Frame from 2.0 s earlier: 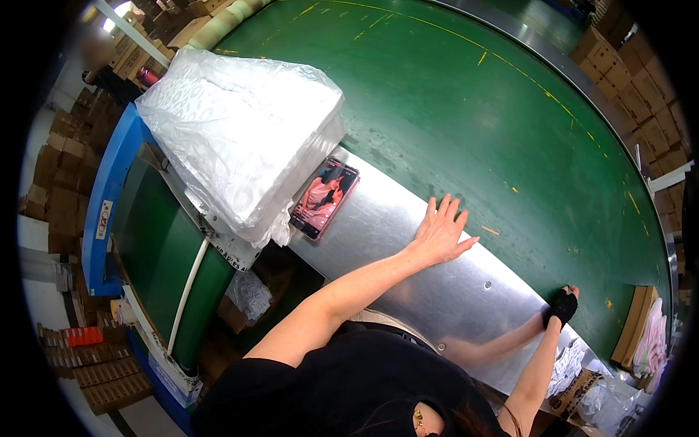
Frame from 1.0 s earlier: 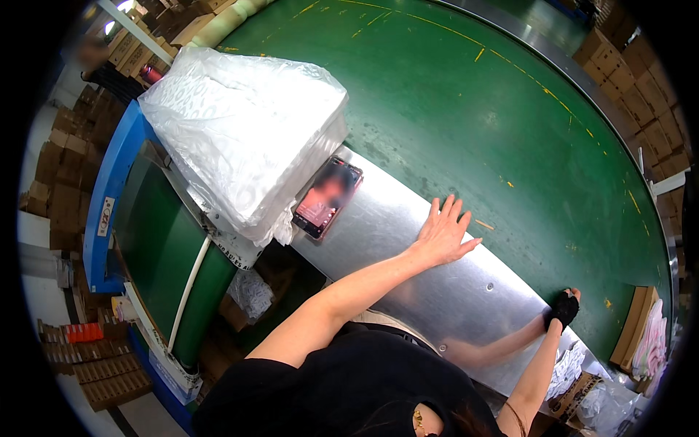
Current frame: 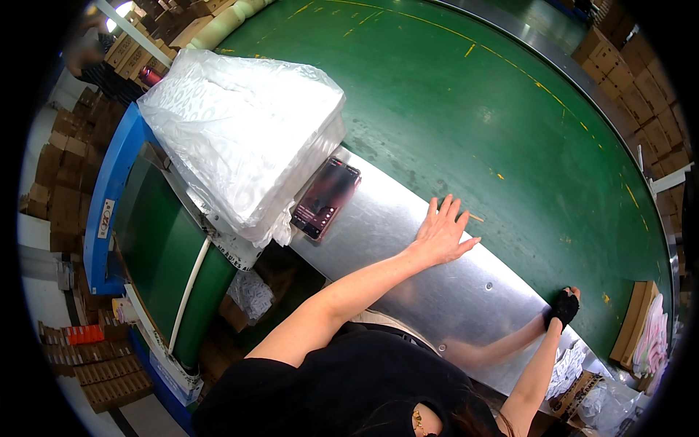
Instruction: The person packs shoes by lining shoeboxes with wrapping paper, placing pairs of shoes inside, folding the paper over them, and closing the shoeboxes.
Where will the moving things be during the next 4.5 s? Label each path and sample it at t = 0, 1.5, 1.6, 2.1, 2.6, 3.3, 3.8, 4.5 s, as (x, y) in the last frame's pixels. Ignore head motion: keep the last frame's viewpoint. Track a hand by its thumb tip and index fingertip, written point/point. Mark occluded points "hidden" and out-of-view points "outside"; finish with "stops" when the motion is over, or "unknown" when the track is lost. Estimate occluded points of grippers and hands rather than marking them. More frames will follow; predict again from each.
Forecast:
small tan cardboard strip: (476, 217) (476, 217) (476, 217) (476, 217) (476, 217) (476, 217) (476, 217) (426, 167)
left hand: (476, 238)/(465, 210) (475, 238)/(465, 209) (475, 238)/(465, 209) (475, 238)/(463, 212) (474, 238)/(463, 211) (474, 238)/(464, 209) (475, 238)/(465, 209) (425, 189)/(426, 180)

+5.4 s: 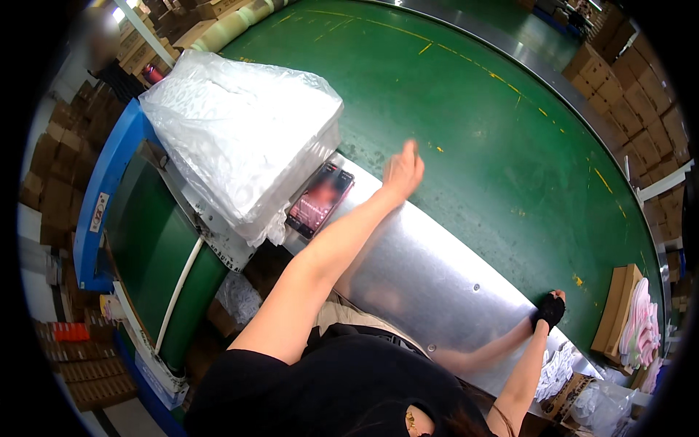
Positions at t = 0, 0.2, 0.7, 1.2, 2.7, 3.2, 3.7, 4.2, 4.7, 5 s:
left hand: (421, 162)/(412, 149) (445, 138)/(423, 102) (456, 208)/(448, 178) (456, 205)/(448, 177) (448, 200)/(444, 172) stops

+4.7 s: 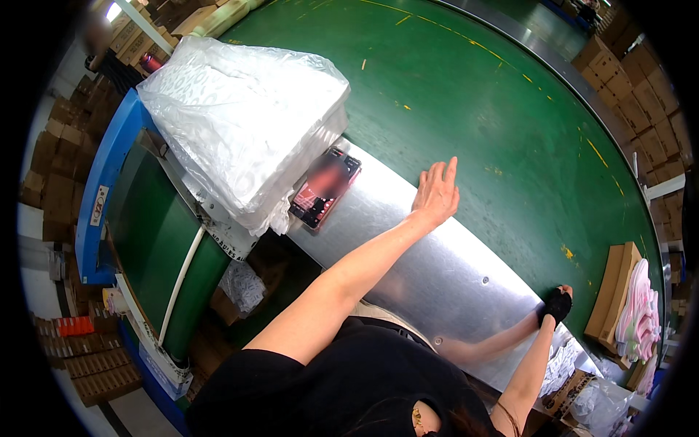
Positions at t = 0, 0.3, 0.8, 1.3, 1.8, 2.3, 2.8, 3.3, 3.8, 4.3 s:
brown cardboard shoebox: (615, 297) (615, 297) (615, 297) (615, 297) (615, 297) (615, 297) (619, 271) (576, 240) (550, 209) (550, 209)
pink and white sneaker: (631, 307) (631, 307) (631, 307) (631, 307) (631, 307) (631, 307) (637, 285) (591, 220) (562, 195) (562, 195)
pink and white sneaker: (649, 318) (649, 318) (649, 318) (649, 318) (649, 318) (649, 318) (661, 305) (622, 267) (644, 261) (620, 247)
right hand: (561, 288)/(563, 287) (561, 288)/(562, 287) (562, 289)/(563, 288) (562, 288)/(563, 288) (563, 289)/(567, 288) (601, 333)/(597, 331) (595, 312)/(588, 311) (529, 281)/(527, 269) (607, 241)/(609, 230) (614, 217)/(612, 213)

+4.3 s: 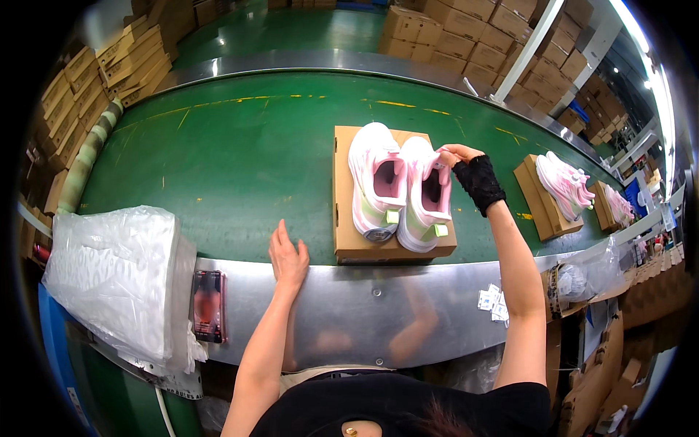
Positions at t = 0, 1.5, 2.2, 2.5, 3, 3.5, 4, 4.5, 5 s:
brown cardboard shoebox: (393, 198) (393, 198) (367, 189) (388, 193) (364, 204) stops
pink and white sneaker: (377, 181) (348, 315) (371, 343) stops
pink and white sneaker: (424, 193) (362, 268) (381, 299) stops
white patterned wrapping paper sheet: hidden hidden hidden hidden (122, 285) (128, 274) (129, 279) (89, 249) (279, 169)
small white desiccant packet: hidden hidden hidden hidden hidden hidden hidden (482, 203) (433, 204)
left hand: (298, 242)/(279, 222) (260, 218)/(252, 214) (383, 191)/(352, 170) (369, 237)/(352, 220) (260, 215)/(249, 198) (158, 281)/(130, 260) (138, 272)/(134, 268) (49, 218)/(43, 208) (417, 109)/(391, 79)
right hand: (444, 155)/(441, 153) (412, 299)/(391, 297) (422, 238)/(420, 204) (509, 210)/(506, 200) (501, 285)/(503, 282) (499, 291)/(504, 289) (501, 300)/(505, 296) (488, 217)/(489, 201) (392, 146)/(390, 136)

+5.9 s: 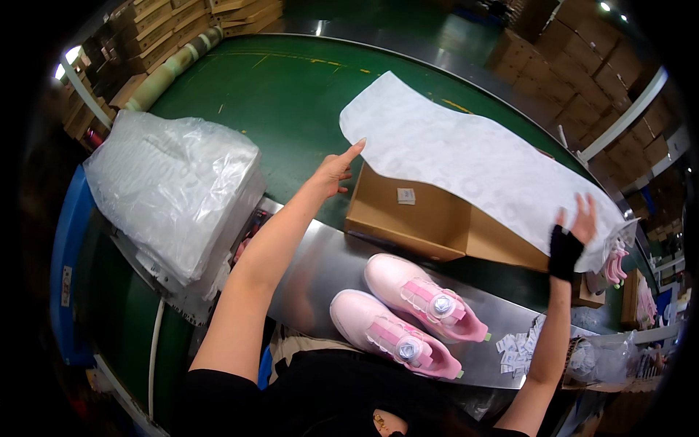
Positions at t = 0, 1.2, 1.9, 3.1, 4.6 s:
brown cardboard shoebox: (437, 219) (433, 229) (449, 229) (435, 177) (395, 156)
pink and white sneaker: (393, 335) (393, 335) (393, 335) (424, 310) hidden
pink and white sneaker: (425, 298) (422, 295) (394, 260) hidden hidden
white patterned wrapping paper sheet: (481, 164) (473, 166) (470, 172) (445, 173) (358, 192)
left hand: (363, 144)/(347, 158) (357, 163)/(354, 164) (332, 185)/(333, 183) (430, 225)/(421, 208) (326, 127)/(334, 134)
right hand: (564, 211)/(580, 192) (465, 301)/(458, 293) (428, 321)/(432, 304) (484, 340)/(481, 339) (438, 215)/(441, 184)

